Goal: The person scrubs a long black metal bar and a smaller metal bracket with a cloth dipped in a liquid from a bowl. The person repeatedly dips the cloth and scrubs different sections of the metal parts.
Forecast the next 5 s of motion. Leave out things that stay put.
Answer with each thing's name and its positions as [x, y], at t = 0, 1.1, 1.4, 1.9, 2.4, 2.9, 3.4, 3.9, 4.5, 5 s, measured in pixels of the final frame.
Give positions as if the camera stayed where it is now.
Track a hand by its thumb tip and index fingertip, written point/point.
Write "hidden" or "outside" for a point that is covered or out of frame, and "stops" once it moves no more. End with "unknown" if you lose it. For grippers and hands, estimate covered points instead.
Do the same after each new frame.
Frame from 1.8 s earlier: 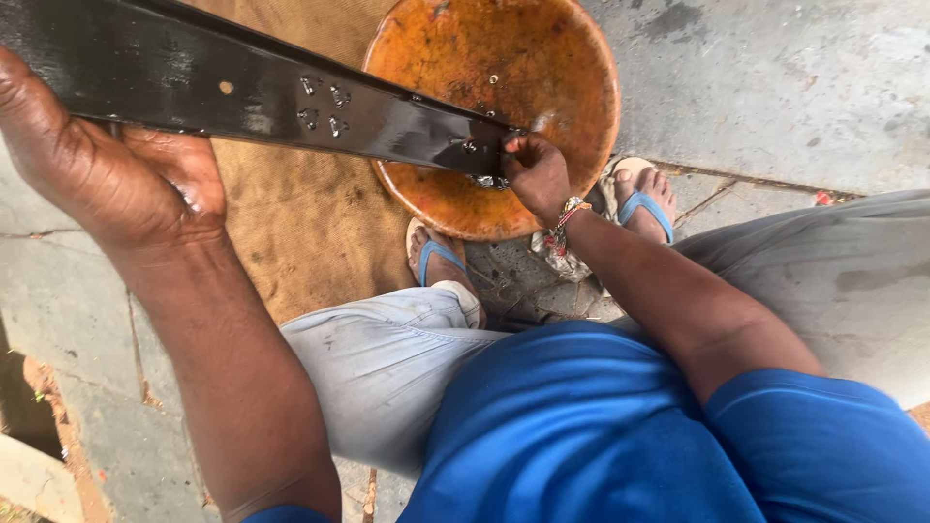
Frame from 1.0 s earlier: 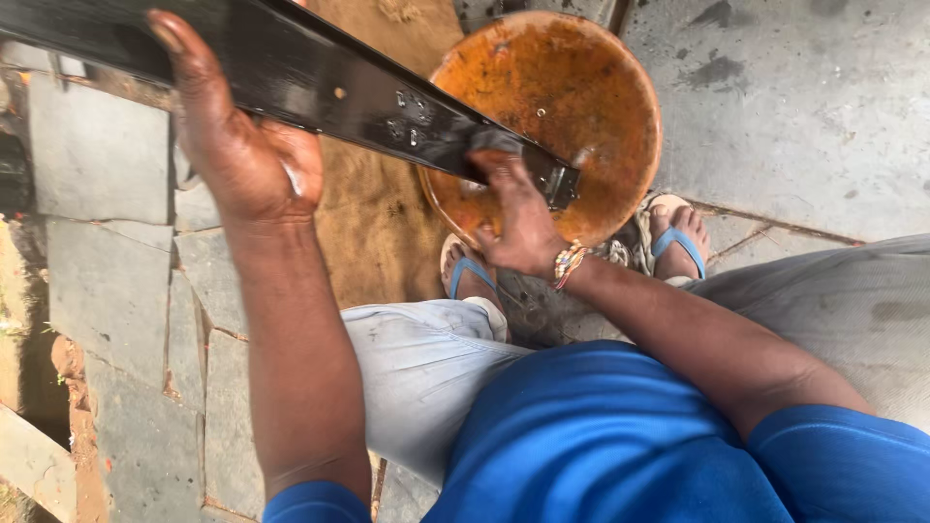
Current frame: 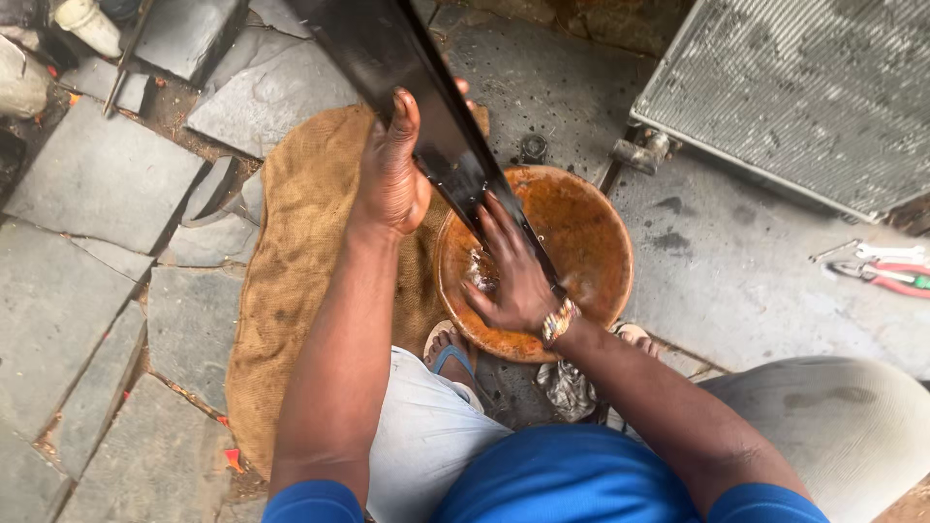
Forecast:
left hand: [409, 103]/[441, 76] [397, 108]/[469, 125] [371, 85]/[476, 66] [380, 89]/[478, 66] [357, 79]/[465, 49] [343, 80]/[454, 51] [334, 74]/[438, 39] [372, 93]/[466, 51] [387, 95]/[469, 54] [407, 112]/[487, 59]
right hand: [462, 280]/[480, 196] [422, 149]/[432, 30] [470, 188]/[472, 123] [486, 178]/[467, 153] [491, 198]/[484, 176] [501, 210]/[496, 191] [488, 279]/[483, 220] [396, 221]/[419, 65] [357, 73]/outside outside

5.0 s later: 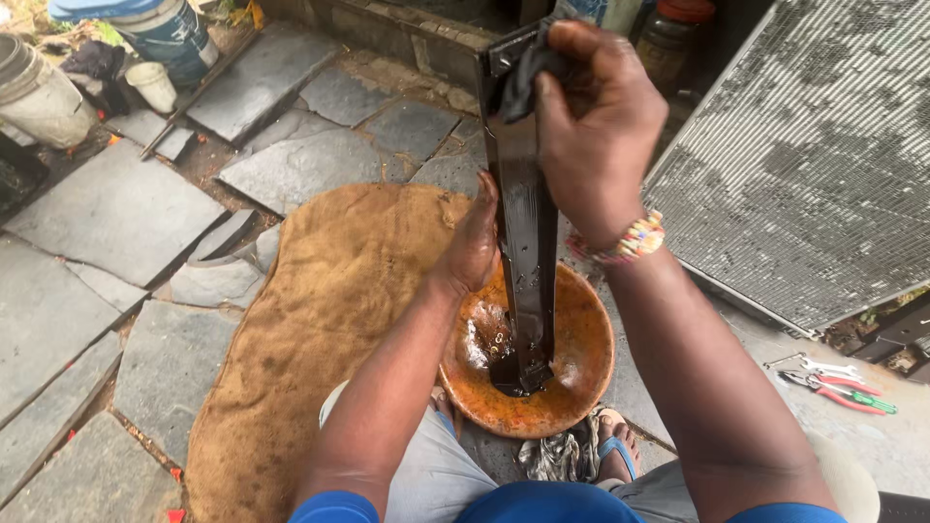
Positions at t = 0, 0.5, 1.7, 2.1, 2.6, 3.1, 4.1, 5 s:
left hand: [484, 188]/[535, 171] [477, 160]/[523, 157] [548, 171]/[539, 144] [553, 180]/[549, 168] [539, 177]/[542, 171] [537, 180]/[540, 187] [526, 189]/[533, 179] [549, 200]/[545, 173]
right hand: [550, 79]/[564, 53] [531, 294]/[528, 278] [547, 316]/[550, 283] [605, 214]/[619, 210] [564, 222]/[574, 214] [596, 195]/[590, 193] [586, 214]/[590, 223] [596, 224]/[597, 221]

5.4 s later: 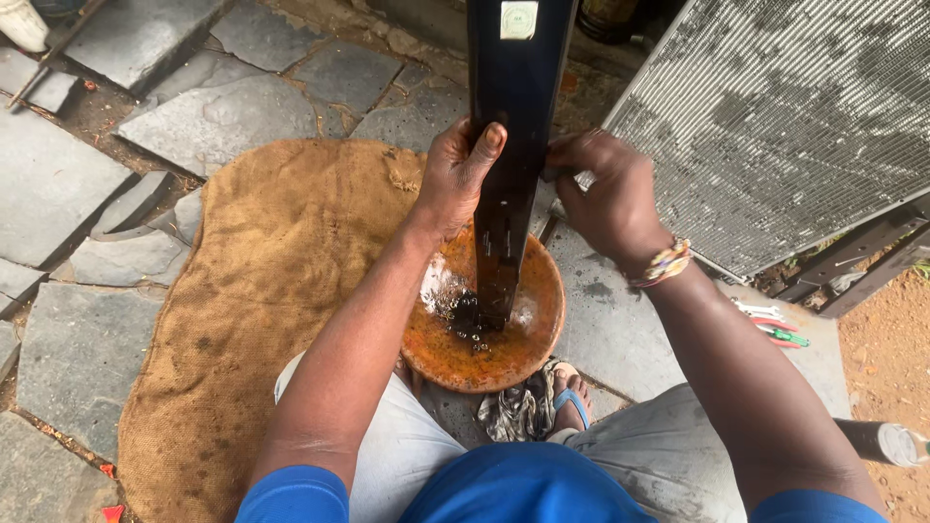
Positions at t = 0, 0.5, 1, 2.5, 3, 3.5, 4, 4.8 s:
left hand: [500, 134]/[499, 151] [494, 138]/[495, 151] [487, 140]/[499, 142] [544, 181]/[541, 115] [549, 167]/[559, 142] [500, 146]/[514, 113] [486, 146]/[486, 112] [409, 140]/[390, 121]
right hand: [562, 169]/[548, 160] [582, 112]/[583, 105] [571, 101]/[571, 69] [639, 0]/outside [588, 44]/[606, 51] [552, 117]/[562, 122] [502, 186]/[517, 184] [491, 300]/[496, 297]

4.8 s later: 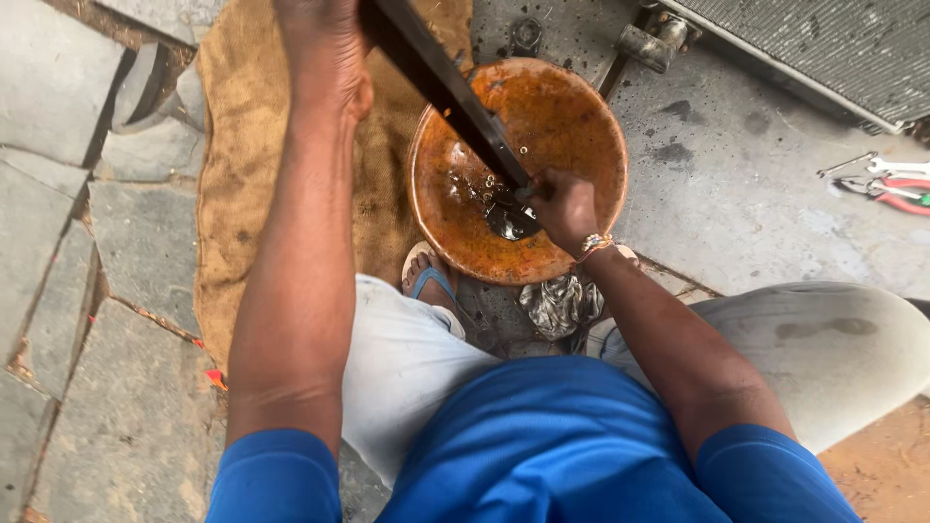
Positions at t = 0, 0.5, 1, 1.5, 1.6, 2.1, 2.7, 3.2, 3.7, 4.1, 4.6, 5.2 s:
right hand: [520, 183]/[526, 178] [530, 201]/[543, 193] [537, 201]/[544, 203] [539, 179]/[545, 182] [546, 183]/[550, 187] [556, 198]/[553, 194] [548, 191]/[548, 175] [542, 203]/[542, 199] [472, 197]/[491, 128] [521, 199]/[532, 156] [497, 187]/[495, 129] [487, 206]/[510, 140]

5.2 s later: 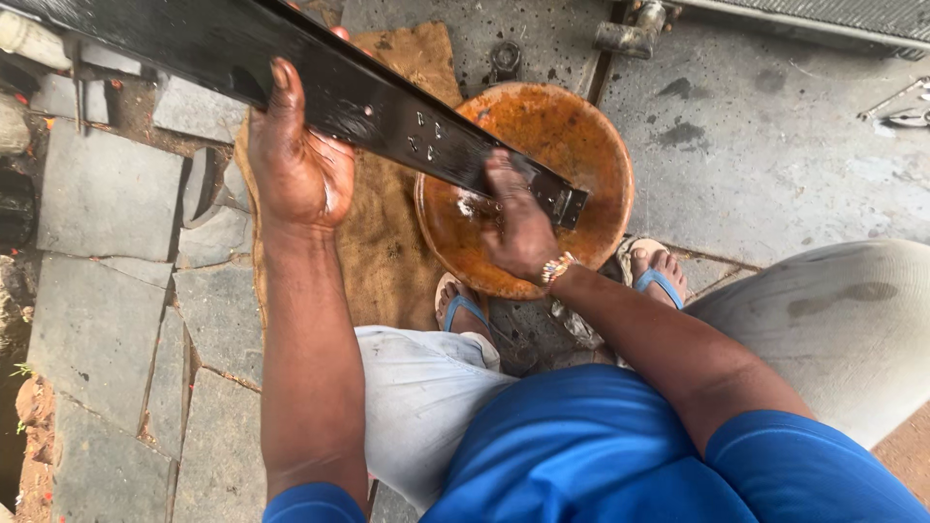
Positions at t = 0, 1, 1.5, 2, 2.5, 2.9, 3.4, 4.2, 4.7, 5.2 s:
left hand: [280, 81]/[298, 35] [259, 70]/[287, 32] [258, 66]/[284, 36] [262, 74]/[281, 49] [278, 67]/[300, 44] [272, 70]/[290, 39] [273, 74]/[296, 50] [274, 75]/[289, 49] [306, 72]/[309, 36] [299, 56]/[305, 22]
right hand: [490, 232]/[499, 162] [548, 234]/[540, 212] [547, 236]/[542, 211] [561, 221]/[553, 182] [557, 207]/[561, 196] [558, 218]/[552, 194] [541, 240]/[552, 194] [545, 234]/[562, 188] [550, 231]/[558, 226] [544, 226]/[561, 213]

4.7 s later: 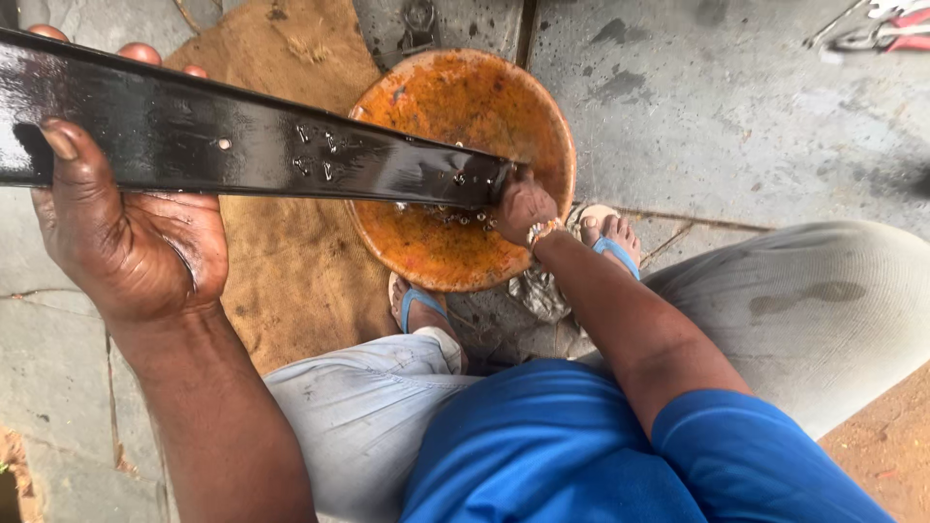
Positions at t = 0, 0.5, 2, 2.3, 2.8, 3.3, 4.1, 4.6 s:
left hand: [74, 150]/[77, 87] [54, 132]/[62, 69] [86, 149]/[105, 93] [68, 145]/[96, 95] [49, 197]/[61, 121] outside/[122, 163] outside outside/[45, 122]
right hand: [507, 206]/[515, 197] [497, 205]/[514, 186] [501, 198]/[510, 152] [474, 212]/[473, 143] [377, 233]/[349, 155] [268, 253]/[154, 168] outside outside

